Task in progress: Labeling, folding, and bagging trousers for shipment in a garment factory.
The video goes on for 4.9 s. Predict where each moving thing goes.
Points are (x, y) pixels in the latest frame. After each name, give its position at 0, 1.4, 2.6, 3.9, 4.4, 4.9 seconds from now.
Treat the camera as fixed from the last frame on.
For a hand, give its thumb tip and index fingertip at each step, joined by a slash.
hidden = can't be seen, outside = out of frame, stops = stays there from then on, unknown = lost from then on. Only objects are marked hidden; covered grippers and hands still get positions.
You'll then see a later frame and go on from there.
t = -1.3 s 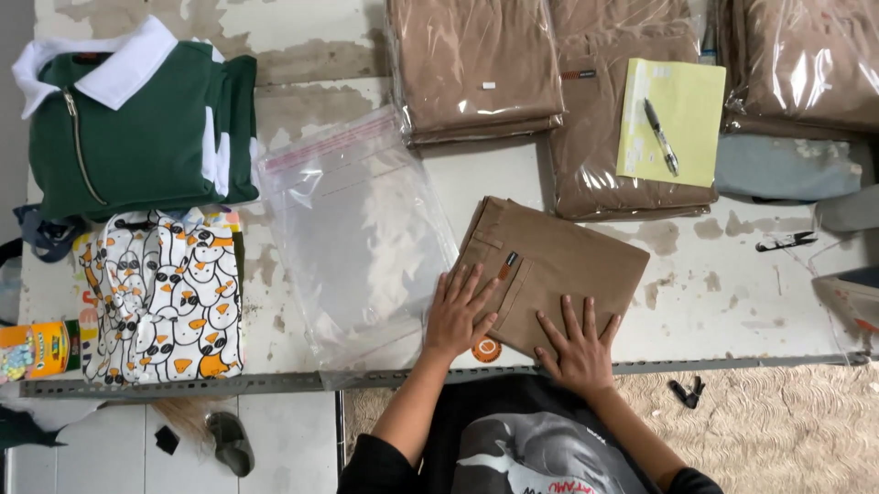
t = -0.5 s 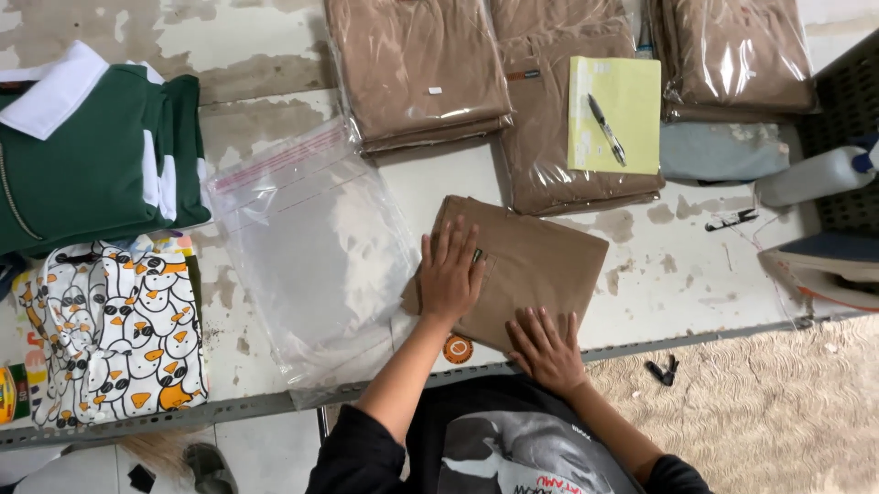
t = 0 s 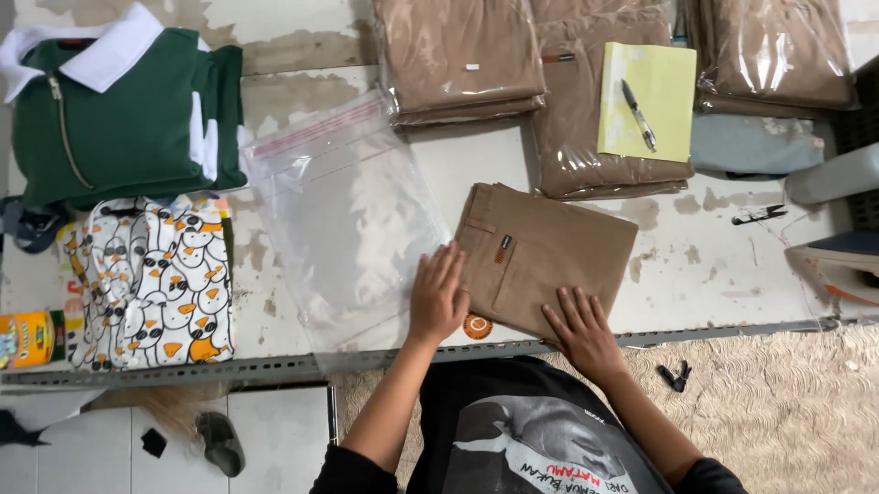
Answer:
clear plastic bag: (352, 240) (352, 240) (519, 346) (452, 294) (470, 284) (453, 283)
left hand: (461, 290)/(462, 254) (384, 292)/(371, 272) (407, 399)/(406, 381) (401, 325)/(362, 325) (457, 326)/(461, 310) (434, 319)/(444, 311)
right hand: (546, 344)/(541, 307) (432, 356)/(425, 350) (634, 314)/(641, 311) (480, 291)/(484, 296) (490, 298)/(478, 298) (482, 298)/(467, 316)

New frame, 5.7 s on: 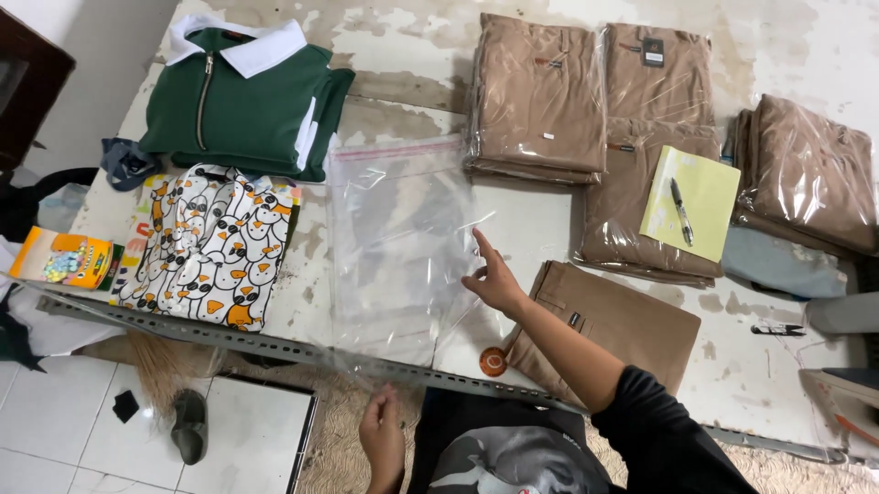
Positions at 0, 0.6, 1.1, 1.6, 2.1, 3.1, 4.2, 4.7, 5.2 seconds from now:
folded brown trousers: (607, 336) (607, 336) (607, 336) (596, 362) (586, 374) (555, 353) (555, 347) (542, 338) (543, 335)
clear plastic bag: (405, 288) (404, 268) (414, 265) (422, 268) (426, 262) (429, 268) stops
left hand: (394, 401)/(397, 394) (443, 376)/(438, 341) (439, 358)/(437, 349) (452, 334)/(448, 330) (476, 308)/(470, 296) (466, 359)/(481, 330) (452, 364)/(443, 357) (449, 359)/(444, 355) (442, 353)/(437, 358)
right hand: (465, 281)/(477, 231) (485, 262)/(473, 233) (590, 289)/(606, 278) (579, 319)/(596, 305) (562, 341)/(564, 325) (526, 298)/(536, 301) (521, 385)/(504, 366) (505, 378)/(485, 351) (505, 377)/(472, 353)

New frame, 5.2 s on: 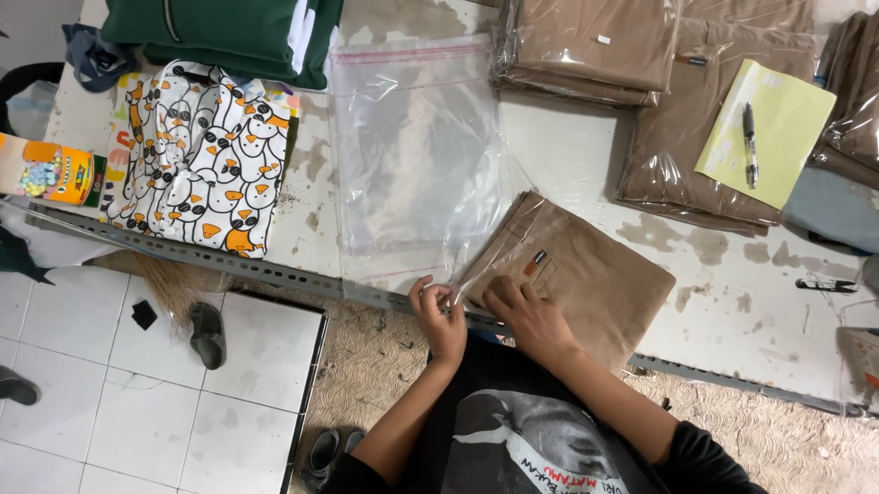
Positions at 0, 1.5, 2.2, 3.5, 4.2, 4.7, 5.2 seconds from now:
folded brown trousers: (570, 283) (534, 267) (516, 266) (484, 289) (492, 270) (508, 285) (507, 223)
clear plastic bag: (439, 203) (442, 197) (449, 184) (475, 226) (492, 253) (508, 282) (507, 223)
left hand: (455, 291)/(449, 296) (449, 299)/(447, 296) (458, 241)/(441, 249) (439, 281)/(430, 261) (447, 331)/(441, 312) (458, 365)/(460, 353) (457, 291)/(452, 291)
right hand: (520, 319)/(487, 293) (466, 293)/(465, 289) (541, 195)/(544, 189) (535, 245)/(533, 231) (553, 306)/(550, 302) (585, 351)/(574, 354) (567, 291)/(576, 281)

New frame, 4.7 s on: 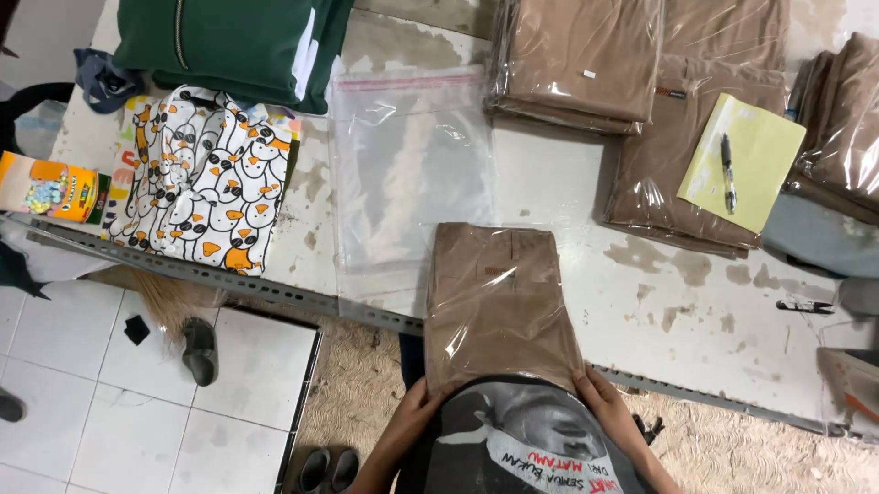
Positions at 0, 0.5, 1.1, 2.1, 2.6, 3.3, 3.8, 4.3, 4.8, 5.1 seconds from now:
folded brown trousers: (500, 310) (499, 249) (506, 255) (523, 277) (516, 280) (523, 277) (533, 286) (519, 269) (605, 302) (612, 289)
clear plastic bag: (500, 307) (499, 249) (506, 258) (523, 278) (516, 282) (523, 282) (534, 287) (500, 255) (438, 230) (453, 215)
left hand: (450, 389)/(453, 377) (451, 314)/(446, 315) (440, 339)/(419, 333) (507, 279)/(492, 237) (507, 262)/(497, 222) (523, 306)/(533, 270) (489, 213)/(481, 204) (433, 199)/(433, 203) (373, 198)/(349, 196) (555, 259)/(559, 251)
right hand: (575, 376)/(564, 378) (558, 316)/(566, 306) (582, 339)/(607, 321) (549, 257)/(564, 217) (534, 229)/(536, 197) (599, 315)/(602, 304) (556, 363)/(552, 366) (582, 314)/(583, 321) (684, 320)/(697, 321) (714, 260)/(728, 253)

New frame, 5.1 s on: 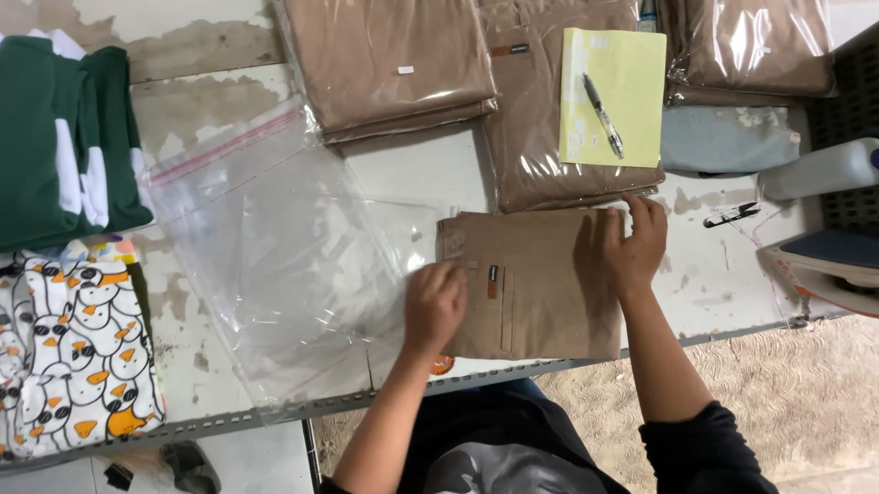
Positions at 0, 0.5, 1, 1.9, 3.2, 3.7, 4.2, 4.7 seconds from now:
black thread snips: (731, 215) (731, 215) (691, 243) (509, 273) (505, 267) (635, 271) (681, 274) (681, 288)
left hand: (455, 276)/(456, 265) (485, 272)/(489, 271) (484, 265)/(485, 262) (485, 258)/(485, 263) (488, 254)/(485, 263) (455, 254)/(463, 265) (399, 367)/(406, 397) (420, 359)/(422, 357)
right hand: (617, 209)/(627, 197) (681, 201)/(693, 188) (678, 261)/(699, 247) (512, 282)/(519, 264) (507, 270)/(509, 265) (629, 268)/(635, 265) (643, 278)/(657, 272) (571, 314)/(572, 301)

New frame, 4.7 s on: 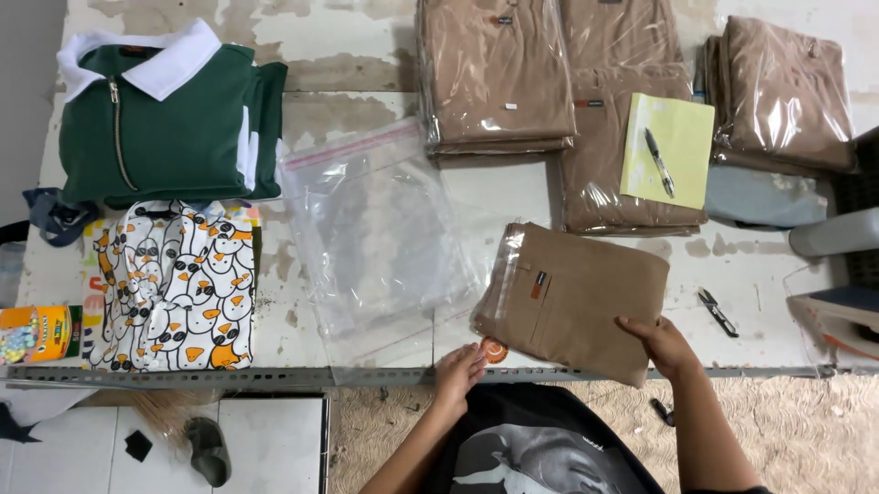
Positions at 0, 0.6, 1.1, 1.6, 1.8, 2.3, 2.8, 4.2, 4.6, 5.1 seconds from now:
folded brown trousers: (573, 302) (548, 307) (547, 310) (540, 309) (539, 307) (536, 304) (537, 306) (546, 292) (525, 299) (474, 318)
clear plastic bag: (412, 261) (401, 264) (393, 266) (398, 274) (400, 275) (407, 278) (418, 281) (418, 275) (409, 268) (401, 246)
left hand: (477, 346)/(477, 346) (450, 339)/(454, 340) (440, 338)/(437, 344) (449, 336)/(445, 343) (464, 337)/(449, 341) (474, 355)/(456, 348) (452, 354)/(449, 347) (509, 338)/(489, 321) (475, 315)/(453, 325) (423, 320)/(420, 314)
right hand: (619, 321)/(618, 313) (598, 329)/(615, 315) (518, 267)/(527, 236) (508, 258)/(501, 244) (494, 261)/(482, 243) (490, 256)/(481, 241) (507, 266)/(510, 242) (540, 343)/(509, 320) (513, 352)/(486, 329) (484, 272)/(487, 247)

